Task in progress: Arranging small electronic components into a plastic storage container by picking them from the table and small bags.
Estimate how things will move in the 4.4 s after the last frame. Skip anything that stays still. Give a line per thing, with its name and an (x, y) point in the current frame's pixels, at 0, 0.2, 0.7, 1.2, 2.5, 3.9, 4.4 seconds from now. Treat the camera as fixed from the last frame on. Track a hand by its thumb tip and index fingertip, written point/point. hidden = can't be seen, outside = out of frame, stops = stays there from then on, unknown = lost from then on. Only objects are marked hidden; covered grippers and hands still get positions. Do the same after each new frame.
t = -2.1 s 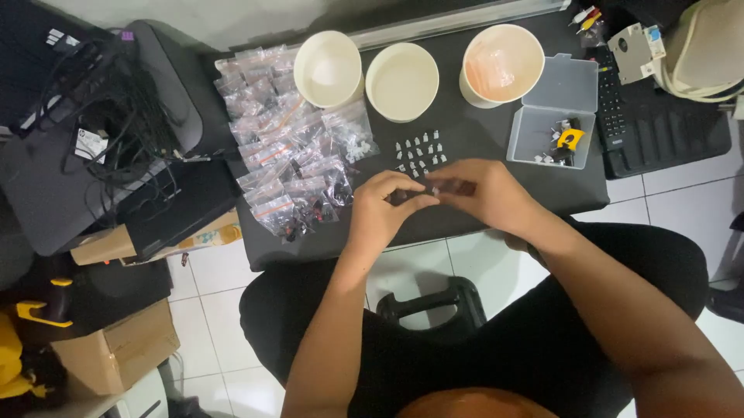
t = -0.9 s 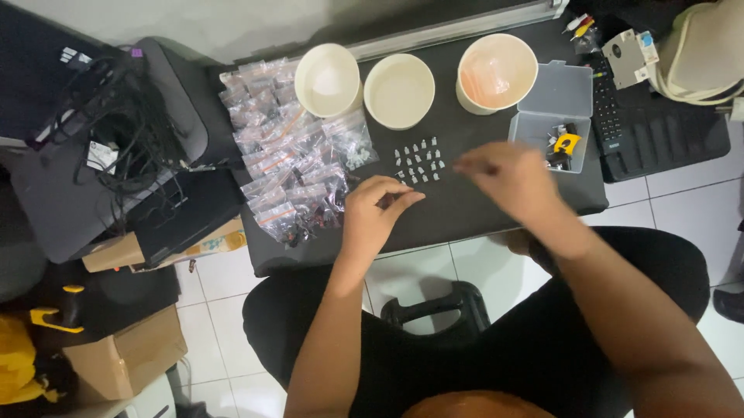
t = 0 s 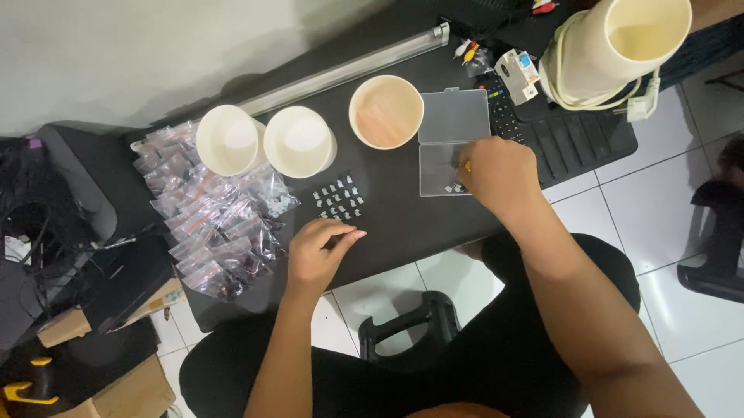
small clear zip bag: hidden hidden hidden hidden hidden (401, 108) (307, 228)
small silver component: hidden hidden (432, 170) (362, 216) stops
left hand: (362, 232)/(355, 228) (362, 235)/(355, 230) (344, 234)/(337, 231) (319, 243)/(312, 241) (328, 267)/(323, 267) (322, 249)/(318, 244) (280, 262)/(251, 228)
right hand: (468, 169)/(470, 166) (455, 171)/(459, 159) (438, 177)/(429, 162) (371, 214)/(367, 209) (383, 124)/(393, 112) (395, 110)/(391, 99) (326, 228)/(304, 211)

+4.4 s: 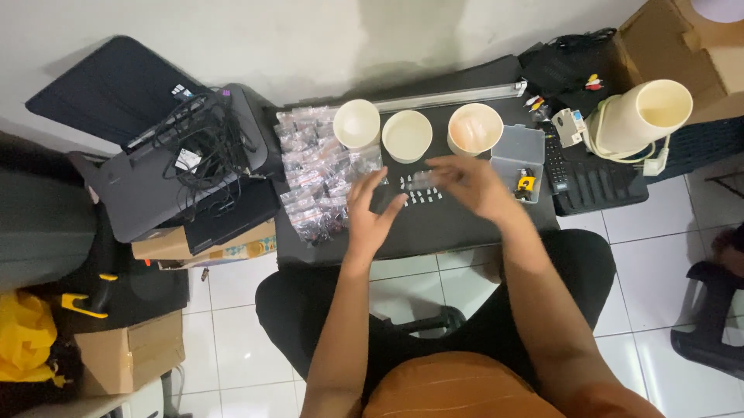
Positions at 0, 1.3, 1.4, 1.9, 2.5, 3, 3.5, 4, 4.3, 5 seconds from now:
small clear zip bag: (423, 179) (404, 203) (410, 203) (409, 210) (408, 209) (397, 204) (402, 207) (404, 210) (404, 210) (400, 202)
small silver component: (439, 195) (439, 195) (439, 195) (439, 195) (439, 195) (439, 195) (431, 190) (412, 198) hidden hidden
left hand: (404, 194)/(388, 170) (417, 215)/(403, 202) (427, 218)/(415, 200) (413, 208)/(401, 208) (414, 212)/(401, 188) (413, 218)/(390, 181) (416, 220)/(400, 190) (418, 222)/(402, 193) (419, 223)/(403, 192) (415, 214)/(396, 185)
right hand: (436, 182)/(425, 166) (415, 205)/(412, 194) (416, 207)/(413, 191) (418, 200)/(418, 195) (419, 200)/(419, 195) (440, 189)/(441, 179) (430, 192)/(430, 189) (415, 202)/(415, 196) (413, 203)/(412, 198) (435, 196)/(434, 191)

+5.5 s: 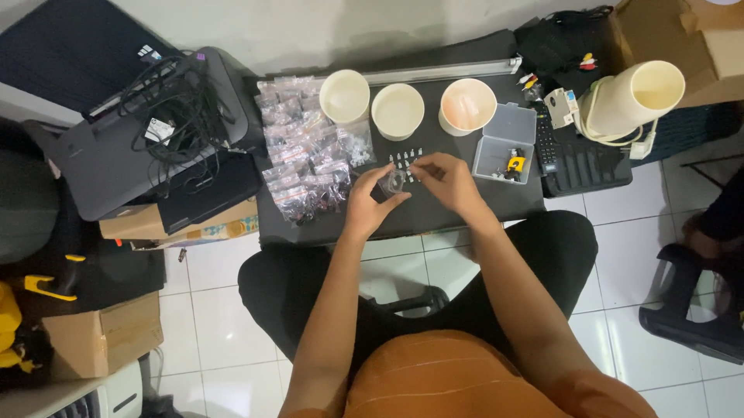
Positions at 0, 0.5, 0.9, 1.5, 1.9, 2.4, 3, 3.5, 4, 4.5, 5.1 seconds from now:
right hand: (414, 170)/(413, 165) (409, 170)/(409, 165) (410, 177)/(411, 174) (405, 165)/(406, 166) (418, 180)/(420, 173) (408, 166)/(409, 163) (413, 164)/(415, 162) (422, 170)/(424, 167) (419, 168)/(422, 167) (421, 175)/(422, 171) (420, 182)/(424, 176)

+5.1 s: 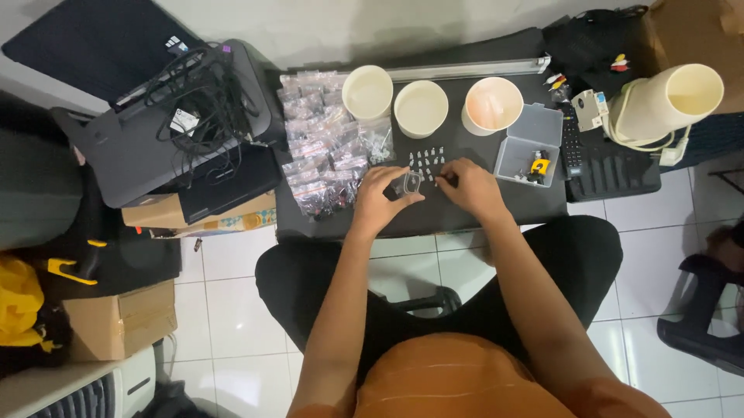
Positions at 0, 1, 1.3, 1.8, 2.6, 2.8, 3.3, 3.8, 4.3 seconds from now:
small silver component: (431, 178) (431, 178) (430, 178) (429, 178) (421, 166) hidden hidden hidden hidden
right hand: (441, 181)/(445, 176) (438, 162)/(432, 158) (420, 178)/(419, 169) (433, 179)/(437, 175) (427, 167)/(425, 161) (435, 168)/(436, 163) (434, 172)/(434, 168) (433, 170)/(432, 166) (418, 169)/(419, 163)

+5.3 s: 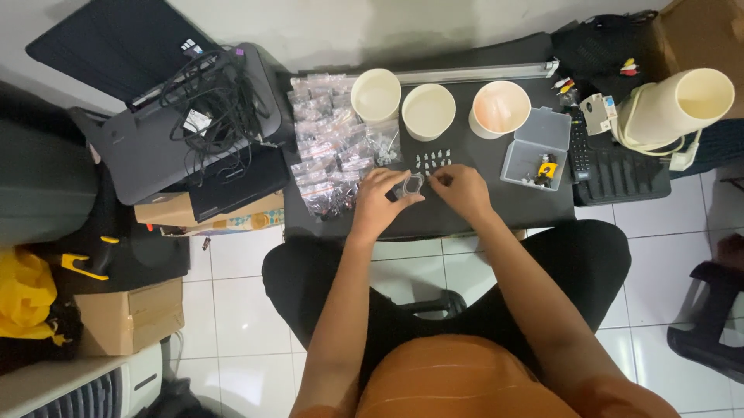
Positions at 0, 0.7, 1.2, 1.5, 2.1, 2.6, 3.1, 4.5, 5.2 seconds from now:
small clear zip bag: (410, 186) (413, 183) (410, 184) (410, 186) (412, 186) (413, 181) (410, 167) (406, 163) (416, 165)
left hand: (422, 198)/(410, 171) (422, 193)/(413, 168) (421, 196)/(409, 170) (422, 197)/(410, 171) (424, 197)/(412, 171) (425, 191)/(414, 164) (422, 181)/(412, 151) (418, 177)/(407, 149) (428, 179)/(416, 152)
right hand: (433, 181)/(434, 179) (437, 165)/(436, 161) (430, 173)/(429, 170) (433, 179)/(436, 178) (436, 177)/(436, 174) (431, 170)/(433, 165) (423, 185)/(423, 180) (425, 188)/(429, 187) (449, 146)/(446, 142)

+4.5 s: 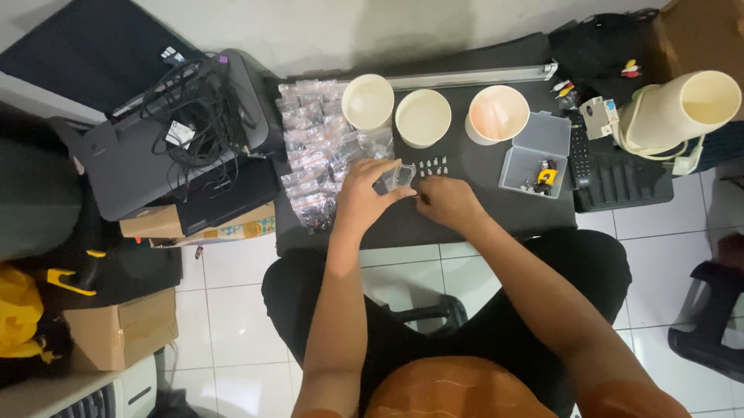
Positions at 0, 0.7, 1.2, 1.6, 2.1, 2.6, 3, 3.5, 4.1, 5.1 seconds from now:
small clear zip bag: (399, 178) (409, 179) (407, 182) (414, 185) (411, 182) (410, 183) (411, 183) (409, 183) (408, 179) (409, 175)
small silver component: (445, 170) (446, 170) (446, 170) (446, 170) (427, 169) hidden hidden hidden hidden hidden
small silver component: (438, 171) (438, 171) (438, 171) (438, 171) (439, 170) (441, 170) (438, 170) (420, 173) hidden hidden
left hand: (412, 192)/(399, 163) (422, 193)/(409, 165) (421, 193)/(410, 166) (425, 197)/(415, 169) (424, 194)/(412, 168) (421, 194)/(410, 169) (422, 194)/(411, 169) (422, 194)/(410, 168) (418, 185)/(411, 167) (422, 188)/(408, 161)
right hand: (420, 199)/(424, 198) (443, 159)/(440, 154) (453, 172)/(451, 168) (451, 168)/(451, 165) (434, 171)/(432, 164) (449, 171)/(447, 167) (445, 170)/(446, 166) (426, 177)/(423, 170) (435, 170)/(435, 166) (421, 169)/(420, 161)

